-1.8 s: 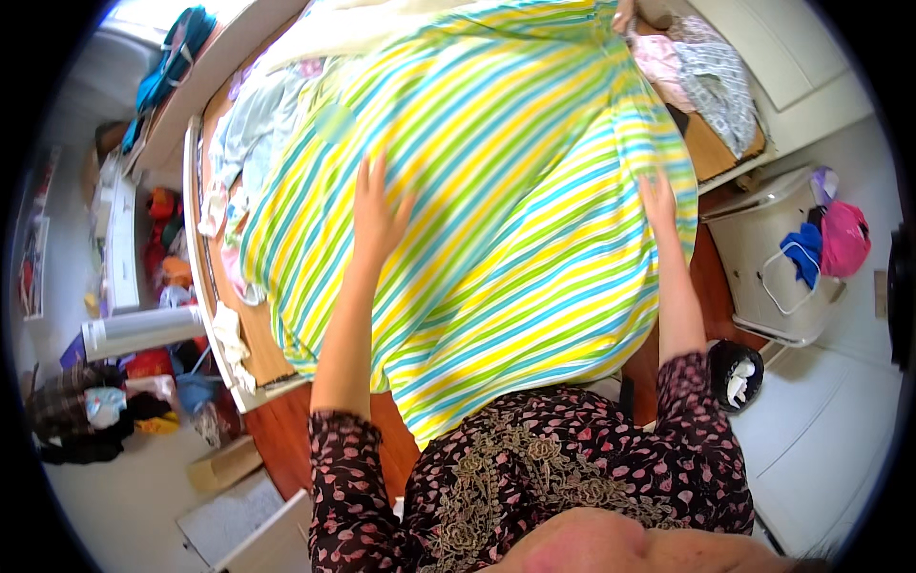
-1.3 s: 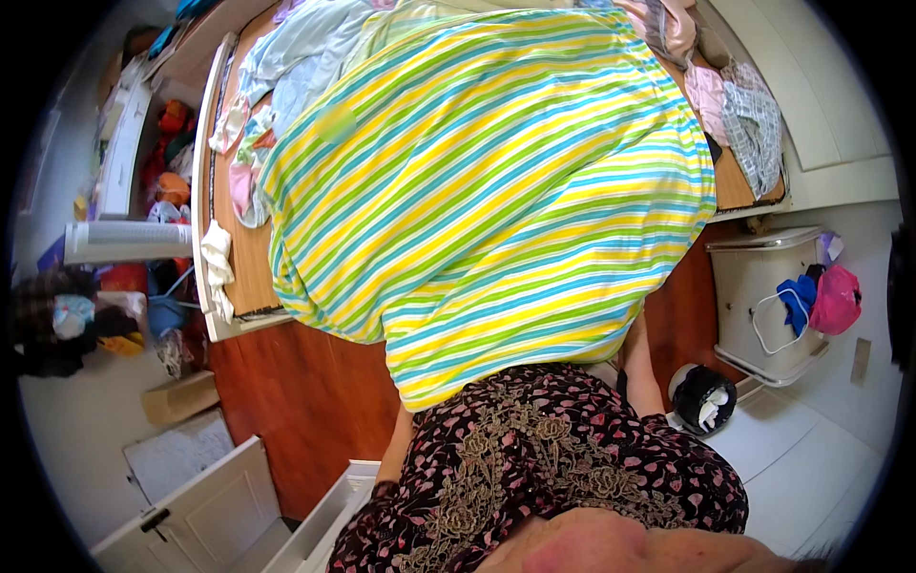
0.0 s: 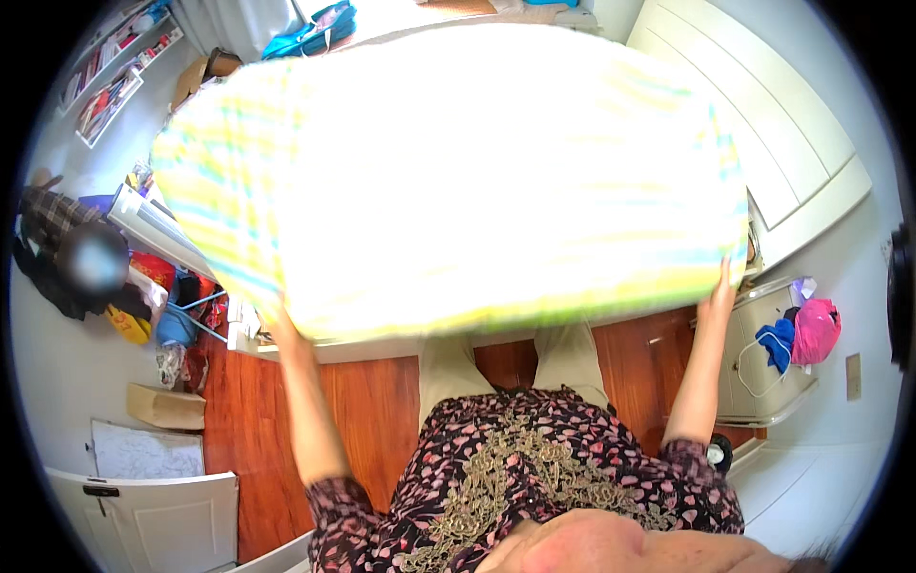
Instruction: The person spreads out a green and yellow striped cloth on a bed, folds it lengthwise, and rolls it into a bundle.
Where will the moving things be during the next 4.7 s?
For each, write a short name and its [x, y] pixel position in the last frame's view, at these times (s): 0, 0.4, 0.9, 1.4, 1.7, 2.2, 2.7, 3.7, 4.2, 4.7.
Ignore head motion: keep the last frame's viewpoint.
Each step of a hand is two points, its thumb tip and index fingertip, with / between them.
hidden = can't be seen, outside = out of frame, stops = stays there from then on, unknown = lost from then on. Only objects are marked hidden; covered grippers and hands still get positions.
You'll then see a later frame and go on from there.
green and yellow striped quilt: [465, 186] [485, 269] [469, 267] [448, 151] [469, 261] [479, 276] [457, 303] [482, 309] [486, 299] [483, 300]
left hand: [290, 291]/[278, 277] [354, 393]/[353, 388] [321, 358]/[328, 347] [188, 269]/[187, 249] [317, 389]/[322, 382] [308, 394]/[316, 381] [232, 425]/[233, 394] [325, 443]/[313, 450] [475, 389]/[460, 398] [461, 383]/[451, 377]
right hand: [727, 251]/[723, 244] [678, 341]/[677, 338] [667, 319]/[662, 315] [733, 161]/[723, 153] [684, 303]/[680, 303] [691, 331]/[684, 326] [778, 318]/[773, 301] [670, 373]/[679, 367] [542, 357]/[550, 353] [551, 298]/[552, 294]

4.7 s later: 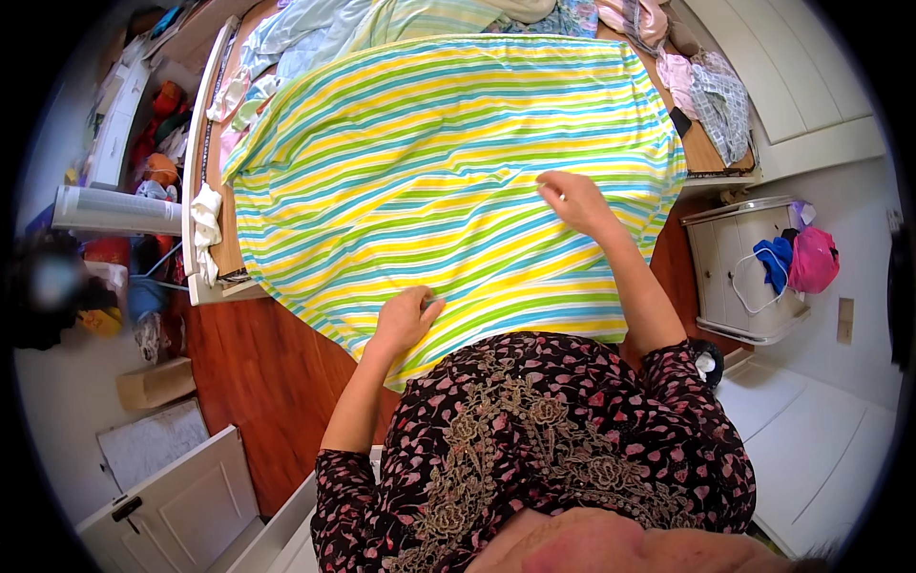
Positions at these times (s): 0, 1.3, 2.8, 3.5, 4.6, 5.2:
green and yellow striped quilt: [458, 201] [467, 207] [467, 272] [498, 284] [482, 273] outside
left hand: [441, 300]/[429, 293] [357, 143]/[327, 118] [355, 353]/[349, 326] [397, 361]/[376, 301] [362, 319]/[339, 299] unknown
right hand: [541, 196]/[541, 191] [593, 210]/[592, 207] [621, 182]/[601, 160] [600, 230]/[586, 203] [621, 256]/[625, 244] unknown

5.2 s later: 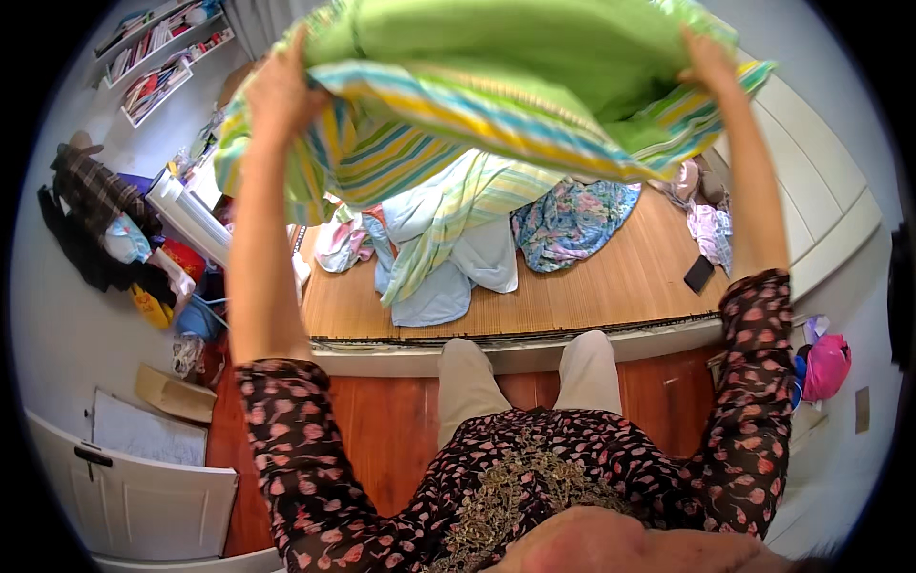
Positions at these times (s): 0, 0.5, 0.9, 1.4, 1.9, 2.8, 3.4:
green and yellow striped quilt: [494, 86] [487, 205] [488, 211] [511, 204] [510, 230] [511, 272] [519, 274]
left hand: [313, 91]/[291, 42] [408, 365]/[400, 363] [432, 306]/[434, 317] [440, 274]/[440, 272] [411, 330]/[411, 317] [392, 385]/[415, 376] [354, 387]/[368, 372]
right hand: [677, 74]/[676, 36] [623, 333]/[627, 323] [581, 318]/[581, 319] [576, 290]/[564, 305] [632, 237]/[631, 238] [671, 368]/[656, 363] [694, 378]/[689, 374]

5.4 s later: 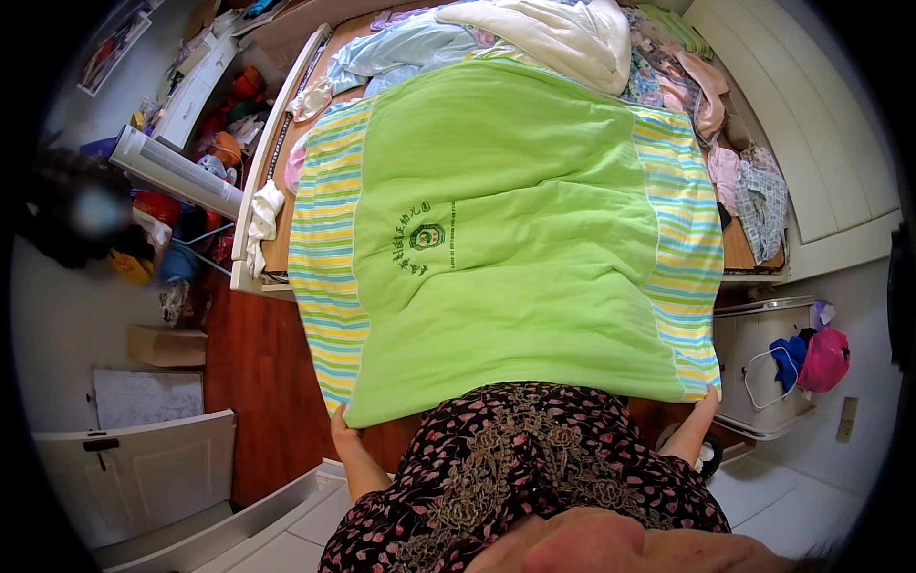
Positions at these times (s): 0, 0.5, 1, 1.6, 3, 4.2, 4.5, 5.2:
green and yellow striped quilt: [508, 236] [506, 236] [497, 241] [504, 236] [509, 231] [492, 238] [489, 233] [504, 237]
left hand: [337, 399]/[342, 394] [326, 408]/[328, 404] [322, 410]/[325, 403] [294, 394]/[301, 387] [377, 364]/[386, 364] [326, 269]/[300, 275] [338, 255]/[318, 262] [307, 265]/[309, 271]

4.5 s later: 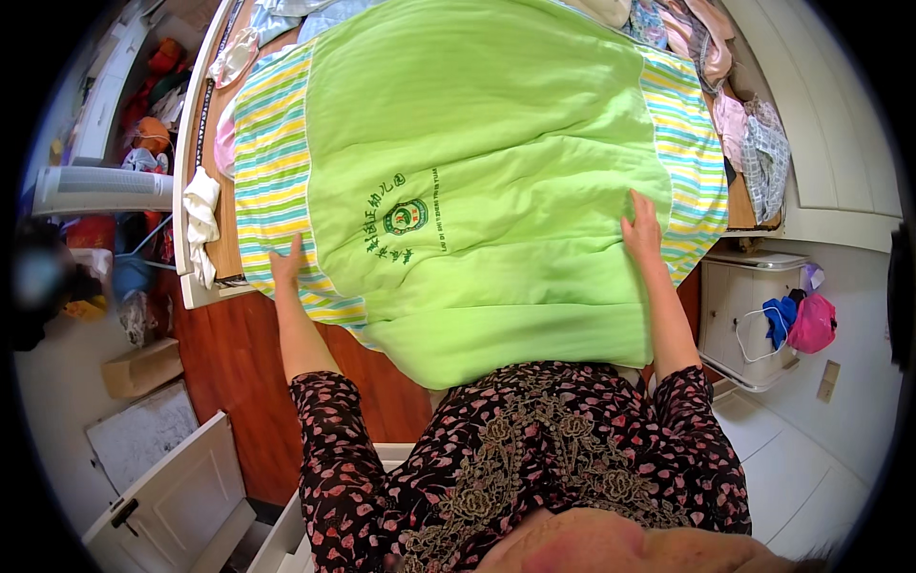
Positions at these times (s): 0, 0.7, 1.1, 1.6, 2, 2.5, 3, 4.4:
green and yellow striped quilt: [479, 193] [497, 195] [533, 188] [538, 191] [552, 190] [597, 352] outside [506, 143]
left hand: [299, 236]/[277, 243] [264, 255]/[269, 259] [305, 299]/[314, 297] [318, 298]/[323, 293] [299, 289]/[295, 277] [118, 302]/[134, 281] unknown
right hand: [625, 219]/[632, 191] [627, 197]/[626, 188] [667, 239]/[663, 236] [668, 225]/[657, 233] [716, 223]/[715, 215] [833, 219]/[821, 209] unknown

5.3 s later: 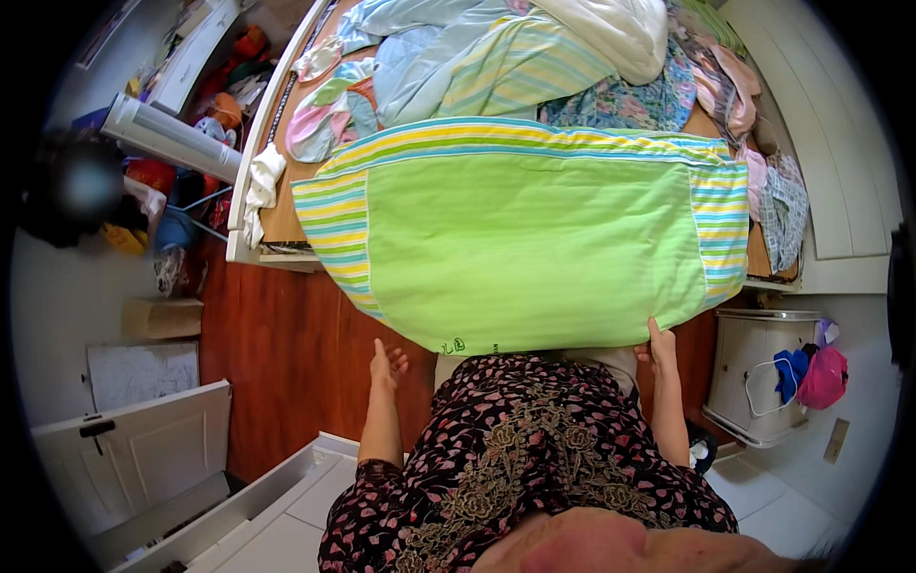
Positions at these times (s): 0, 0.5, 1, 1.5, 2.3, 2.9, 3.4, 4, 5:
green and yellow striped quilt: [530, 236] [518, 232] [490, 234] [467, 233] [454, 240] [459, 242] [482, 242] [510, 246] [533, 234]
left hand: [380, 336]/[392, 342] [392, 310]/[409, 309] [332, 297]/[337, 283] [443, 298]/[443, 277] [411, 345]/[391, 329] [326, 331]/[321, 327] [332, 335]/[352, 337] [315, 353]/[314, 357] [415, 176]/[417, 169]
right hand: [649, 319]/[642, 330] [590, 314]/[597, 319] [576, 322]/[583, 323] [465, 174]/[469, 164] [568, 155]/[554, 169] [381, 188]/[375, 151] [543, 321]/[541, 280] [569, 328]/[562, 298] [585, 156]/[583, 151]

